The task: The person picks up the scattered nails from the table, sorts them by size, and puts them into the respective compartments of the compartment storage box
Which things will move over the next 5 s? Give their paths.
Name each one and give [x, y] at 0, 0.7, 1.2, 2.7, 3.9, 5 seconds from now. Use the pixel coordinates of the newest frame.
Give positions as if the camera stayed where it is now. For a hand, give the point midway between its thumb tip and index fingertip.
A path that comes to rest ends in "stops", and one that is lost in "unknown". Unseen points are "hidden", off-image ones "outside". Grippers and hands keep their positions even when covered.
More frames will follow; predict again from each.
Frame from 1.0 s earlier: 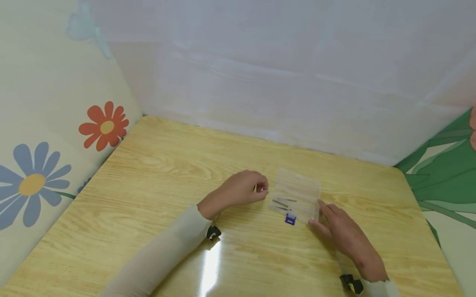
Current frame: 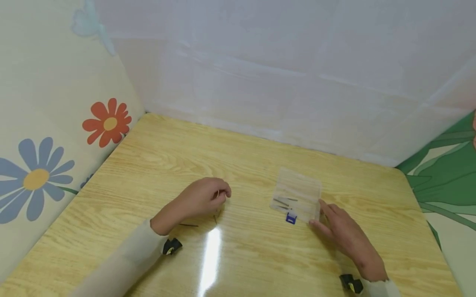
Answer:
long dark nail: [189, 225] [189, 225] [189, 225] [189, 225] [230, 215] [274, 200]
left hand: [219, 195] [186, 206] [176, 218] [166, 227] [205, 217] [251, 200]

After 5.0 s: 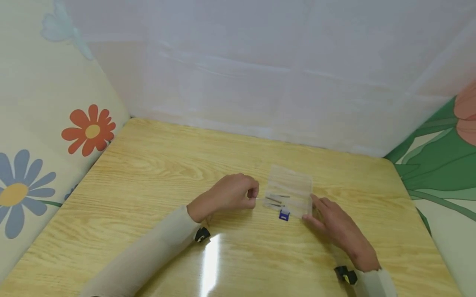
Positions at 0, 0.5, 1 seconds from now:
long dark nail: [264, 199] [275, 192] hidden
left hand: [243, 200] [253, 191] unknown

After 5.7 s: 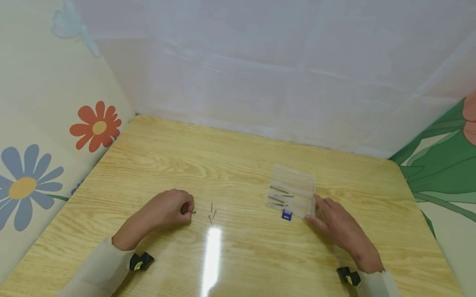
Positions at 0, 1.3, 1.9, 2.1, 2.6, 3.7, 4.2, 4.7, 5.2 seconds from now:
long dark nail: [192, 213] [208, 208] [229, 206] [238, 206] [261, 204] [288, 191] [287, 192] stops
left hand: [178, 214] [195, 210] [216, 207] [225, 206] [246, 205] [274, 191] [272, 191] [256, 192] [237, 194]

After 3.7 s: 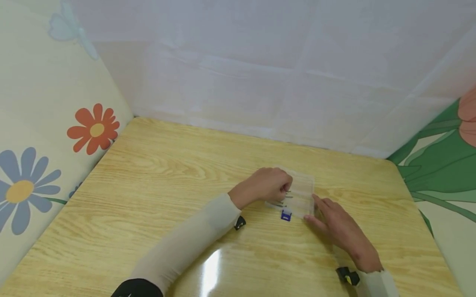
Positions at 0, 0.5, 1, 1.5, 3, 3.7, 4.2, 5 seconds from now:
short nail: [210, 208] [210, 208] [210, 208] [210, 208] [210, 208] [210, 211] [211, 211] [226, 211]
left hand: [272, 192] [270, 192] [255, 193] [235, 196] [200, 213] [201, 217] [198, 216] [213, 212]

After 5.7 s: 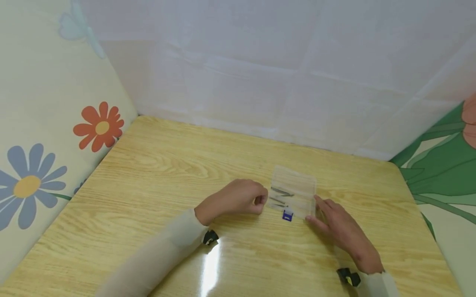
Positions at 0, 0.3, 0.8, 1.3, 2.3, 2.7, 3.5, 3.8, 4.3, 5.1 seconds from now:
left hand: [249, 205] [261, 207] [281, 207] [290, 207] [259, 199] [238, 200] [210, 209] [205, 211] [204, 213] [202, 213]

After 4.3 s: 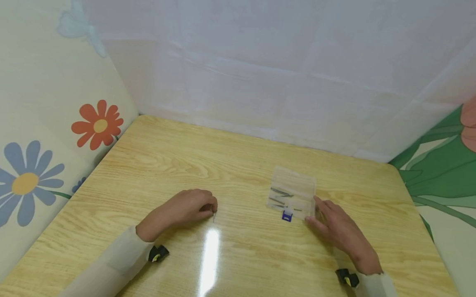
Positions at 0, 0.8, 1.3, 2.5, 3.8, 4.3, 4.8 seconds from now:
short nail: [214, 216] [216, 217] [217, 216] [221, 215] [261, 218] [275, 211] [292, 208]
left hand: [204, 213] [201, 214] [201, 215] [205, 216] [246, 217] [260, 211] [277, 209]

